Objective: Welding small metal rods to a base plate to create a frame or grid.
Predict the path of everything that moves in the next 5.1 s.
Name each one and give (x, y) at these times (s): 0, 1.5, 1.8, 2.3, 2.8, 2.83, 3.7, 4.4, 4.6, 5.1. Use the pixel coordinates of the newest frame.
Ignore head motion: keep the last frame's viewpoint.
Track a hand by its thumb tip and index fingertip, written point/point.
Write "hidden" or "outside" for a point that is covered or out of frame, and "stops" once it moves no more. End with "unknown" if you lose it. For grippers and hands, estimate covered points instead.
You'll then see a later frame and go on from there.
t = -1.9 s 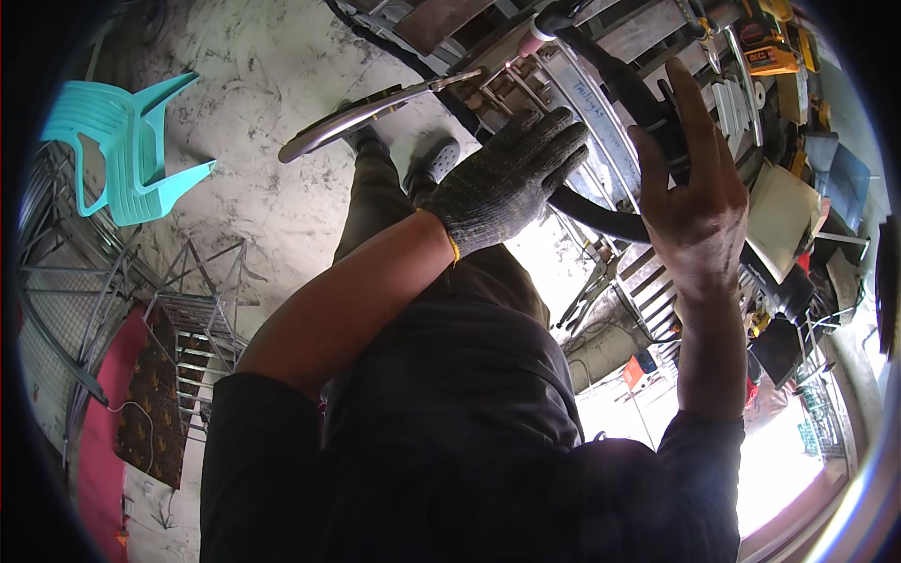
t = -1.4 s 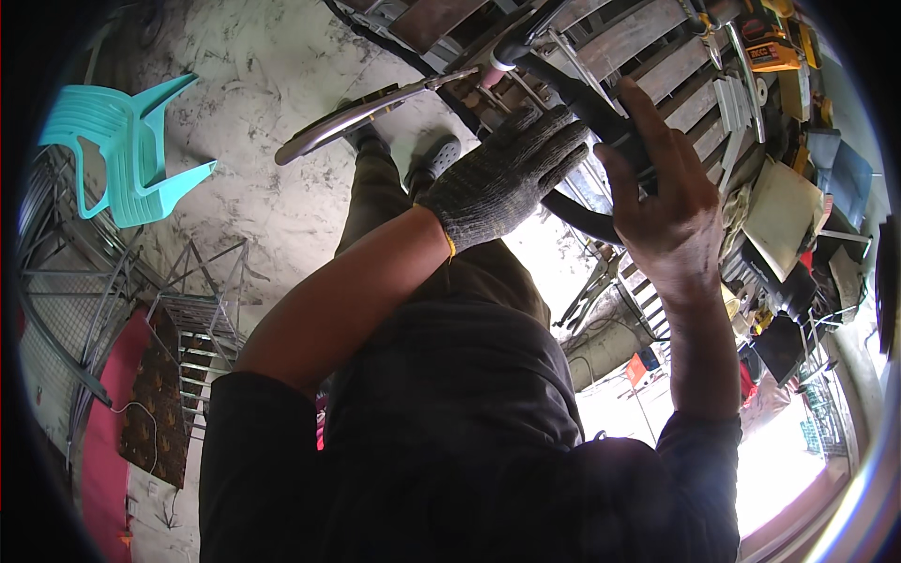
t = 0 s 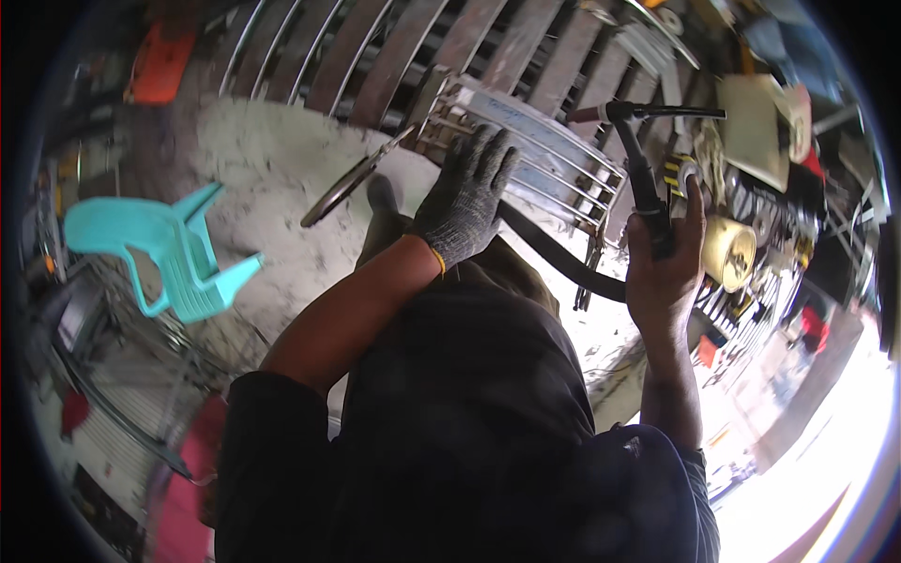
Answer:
black TIG welding torch with pink nozzle: (639, 172) (650, 262) (644, 255) (641, 254) (638, 256) (638, 256) (651, 256) (649, 246) stops
left hand: (504, 214)/(514, 148) (595, 176)/(597, 120) stops
right hand: (638, 222)/(693, 181) (647, 291)/(675, 262) (643, 284)/(669, 253) (643, 283)/(667, 252) (638, 288)/(663, 257) (637, 289)/(663, 258) (650, 284)/(682, 259) (645, 275)/(673, 246) (646, 273)/(675, 247) (633, 280)/(661, 252)

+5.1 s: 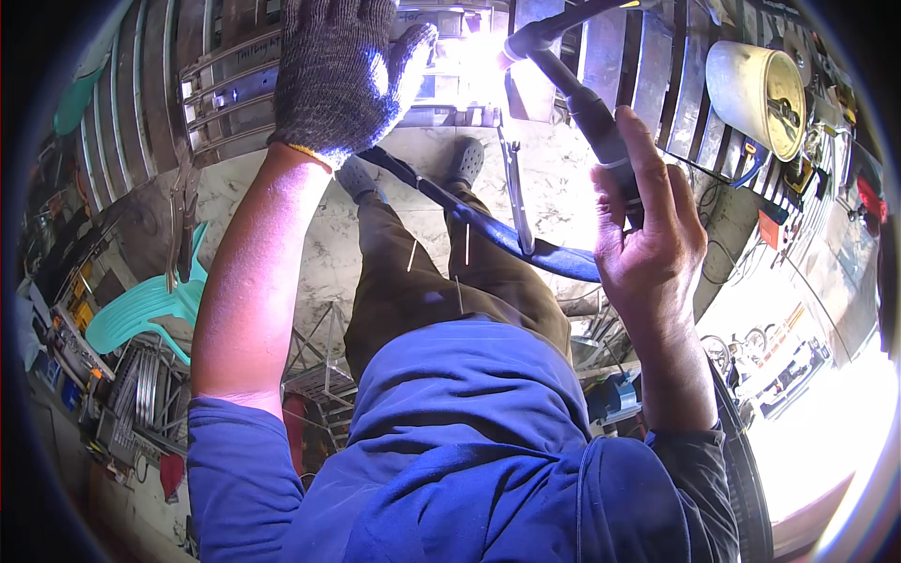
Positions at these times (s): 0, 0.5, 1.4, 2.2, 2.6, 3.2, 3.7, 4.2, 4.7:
black TIG welding torch with pink nozzle: (588, 111) (611, 91) (593, 73) (620, 57) (633, 93) (604, 155) (528, 130) (507, 141) (509, 130)
left hand: (431, 27)/outside (416, 15)/outside unknown
right hand: (599, 176)/(624, 110) (624, 148)/(669, 83) (614, 129)/(645, 60) (631, 115)/(679, 48) (643, 168)/(697, 102) (584, 224)/(647, 189) (485, 177)/(575, 163) (465, 190)/(551, 171) (469, 181)/(556, 158)

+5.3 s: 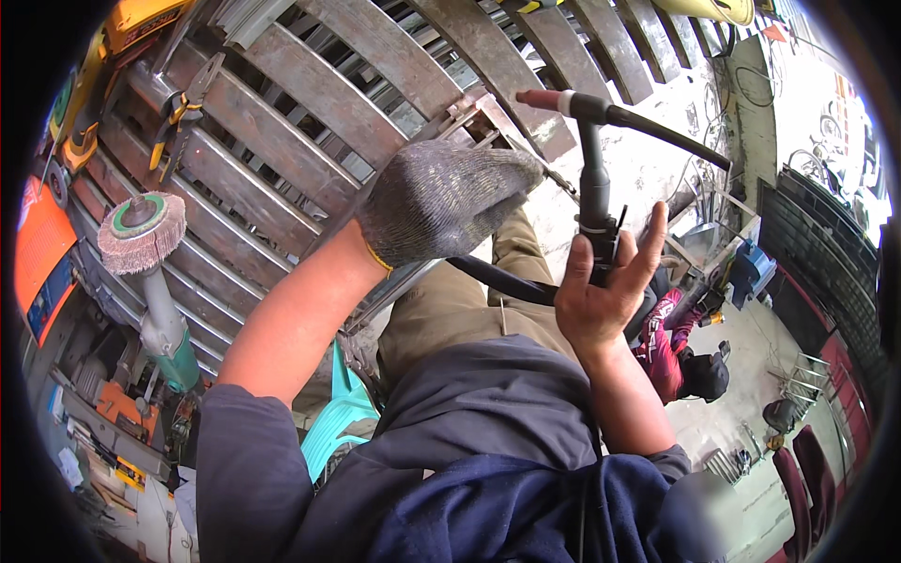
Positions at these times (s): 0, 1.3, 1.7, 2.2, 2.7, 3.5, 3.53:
black TIG welding torch with pink nozzle: (594, 186) (660, 331) (628, 336) (571, 337) (540, 320) (355, 386) (355, 374)
left hand: (513, 194)/(530, 174) (402, 216)/(328, 201) (427, 323)/(423, 319) (440, 388)/(429, 378) (356, 366)/(356, 367) (251, 266)/(257, 252) (256, 272)/(260, 259)
right hand: (582, 242)/(663, 209) (649, 341)/(711, 338) (629, 350)/(673, 327) (588, 347)/(618, 317) (568, 343)/(585, 324) (427, 362)/(335, 458) (429, 351)/(337, 438)

